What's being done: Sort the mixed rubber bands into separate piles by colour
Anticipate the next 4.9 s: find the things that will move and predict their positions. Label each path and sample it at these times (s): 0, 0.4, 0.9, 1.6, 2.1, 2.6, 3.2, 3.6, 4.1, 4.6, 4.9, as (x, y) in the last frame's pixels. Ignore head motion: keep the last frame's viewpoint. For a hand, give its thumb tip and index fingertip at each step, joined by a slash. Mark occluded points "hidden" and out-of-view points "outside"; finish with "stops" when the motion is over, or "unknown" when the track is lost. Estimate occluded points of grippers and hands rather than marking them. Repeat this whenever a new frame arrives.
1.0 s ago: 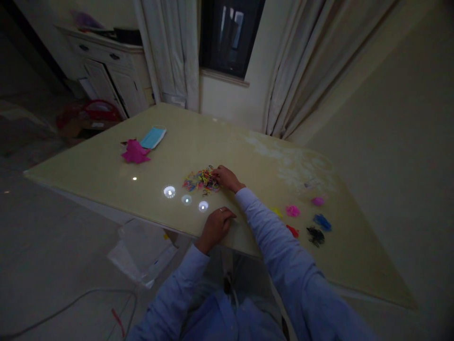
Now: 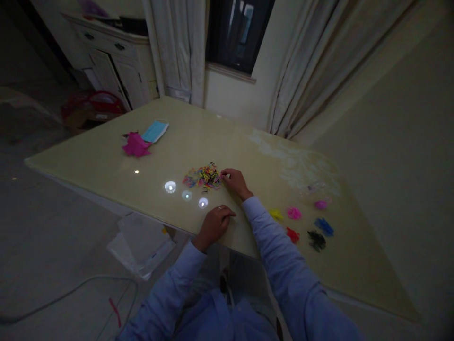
pink rubber bands: (222, 176) (221, 177) (217, 177) (238, 187) (289, 216) (323, 226) (294, 210) hidden hidden hidden hidden
left hand: (226, 216)/(236, 217) (215, 198)/(221, 194) (213, 173)/(214, 176) (217, 194)/(220, 191) (242, 218)/(244, 216) (247, 221)/(247, 218) (245, 221)/(246, 219) (246, 222)/(248, 220) (216, 189)/(215, 183) (213, 183)/(214, 183) (212, 181)/(211, 182)
right hand: (222, 176)/(219, 175) (221, 176)/(218, 176) (219, 177)/(217, 177) (240, 189)/(238, 187) (292, 218)/(285, 216) (323, 225)/(319, 224) (299, 210)/(293, 209) (305, 212)/(296, 206) (252, 240)/(246, 236) (254, 236)/(248, 233) (254, 237)/(248, 233)

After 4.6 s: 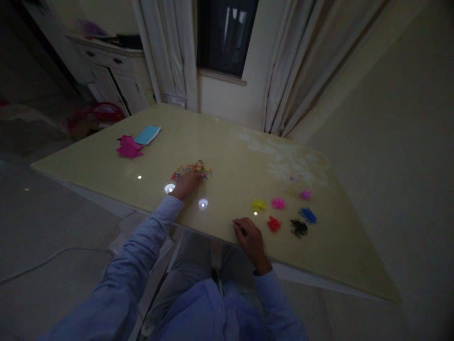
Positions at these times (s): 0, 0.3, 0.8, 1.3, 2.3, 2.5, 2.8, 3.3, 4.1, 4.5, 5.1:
yellow rubber band: hidden hidden (201, 169) (242, 185) hidden hidden hidden hidden hidden hidden hidden
left hand: (200, 179)/(203, 179) (200, 177)/(200, 179) (202, 171)/(203, 173) (241, 188)/(240, 189) (246, 201)/(250, 198) (228, 202)/(231, 201) (217, 205)/(220, 204) (217, 207)/(219, 209) (220, 207)/(224, 205) (220, 207)/(223, 206) (197, 186)/(197, 182)
right hand: (236, 225)/(232, 223) (237, 225)/(232, 223) (237, 225)/(232, 223) (236, 226)/(231, 224) (237, 227)/(232, 225) (237, 219)/(234, 217) (215, 189)/(212, 185) (195, 174)/(196, 176) (196, 169)/(198, 172) (197, 166)/(200, 170) unknown

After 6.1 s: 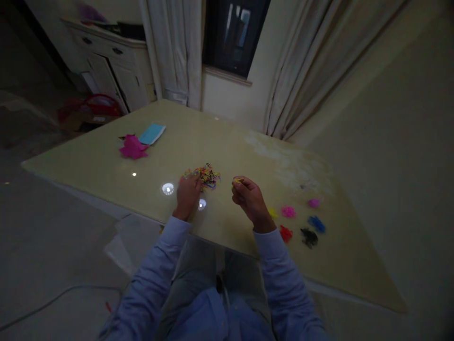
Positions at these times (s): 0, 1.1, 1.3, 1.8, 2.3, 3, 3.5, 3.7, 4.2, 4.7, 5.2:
yellow rubber bands: (238, 181) (272, 212) (270, 212) hidden hidden hidden hidden hidden hidden hidden hidden
left hand: (200, 180)/(202, 177) (232, 209)/(233, 207) (232, 209)/(233, 207) (232, 210)/(233, 208) (199, 189)/(200, 185) (187, 186)/(189, 185) (181, 184)/(182, 183) (183, 185)/(185, 182) (188, 183)/(189, 184) (188, 179)/(188, 181) (193, 174)/(192, 175)
right hand: (236, 184)/(235, 184) (275, 210)/(272, 211) (274, 211)/(270, 210) (281, 215)/(275, 212) (237, 228)/(233, 225) (241, 223)/(239, 222) stops

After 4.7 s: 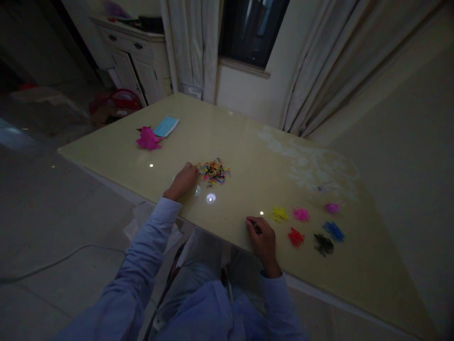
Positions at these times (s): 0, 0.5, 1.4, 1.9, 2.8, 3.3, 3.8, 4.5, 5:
blue rubber bands: hidden (203, 168) (282, 214) (319, 213) hidden hidden hidden hidden hidden
left hand: (198, 172)/(198, 175) (203, 167)/(202, 169) (285, 218)/(282, 213) (323, 213)/(320, 214) (323, 218)/(327, 221) (259, 203)/(263, 201) (234, 209)/(236, 209) stops

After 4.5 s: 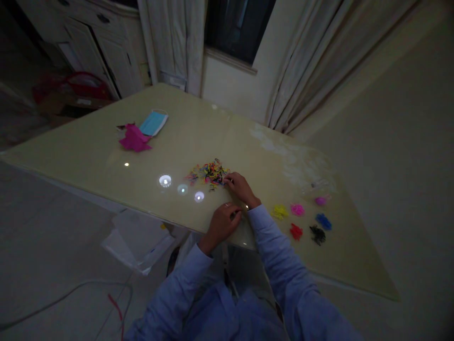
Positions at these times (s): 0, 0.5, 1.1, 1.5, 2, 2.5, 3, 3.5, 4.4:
left hand: (240, 212)/(243, 212) (238, 211)/(242, 211) (239, 211)/(242, 212) (239, 211)/(242, 211) (239, 211)/(242, 211) (239, 209)/(242, 209) (222, 181)/(220, 173) (216, 182)/(217, 178) (217, 186)/(217, 184)
right hand: (224, 181)/(223, 182) (217, 180)/(220, 180) (220, 177)/(217, 177) (221, 177)/(218, 177) (218, 179)/(218, 179) (219, 178)/(219, 178) (223, 175)/(222, 175) (220, 170)/(219, 170) (222, 177)/(220, 179)

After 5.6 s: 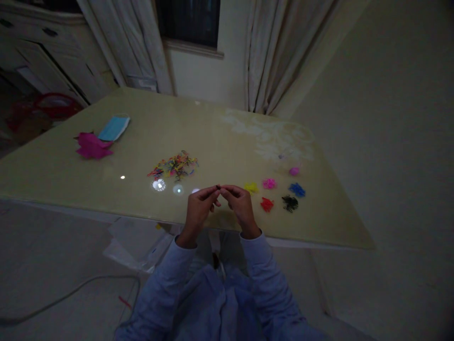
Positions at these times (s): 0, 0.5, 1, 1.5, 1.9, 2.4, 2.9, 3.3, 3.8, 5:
black rubber bands: (218, 188) (269, 195) (294, 207) hidden hidden hidden hidden hidden hidden hidden
black rubber band: hidden hidden hidden hidden hidden hidden hidden (172, 175) (227, 194) (293, 195)
left hand: (221, 191)/(221, 187) (247, 205)/(245, 197) (234, 205)/(234, 203) (222, 199)/(221, 196) (176, 182)/(172, 175) (177, 181)/(178, 180) (177, 179)/(178, 178) (176, 176)/(175, 184) (233, 197)/(229, 199) (292, 195)/(294, 197)
right hand: (221, 189)/(219, 188) (271, 199)/(267, 198) (296, 205)/(293, 205) (258, 208)/(255, 205) (224, 206)/(220, 203) (225, 205)/(223, 203) (225, 204)/(223, 203) (225, 204)/(223, 204) (226, 206)/(223, 205) (233, 225)/(230, 225)

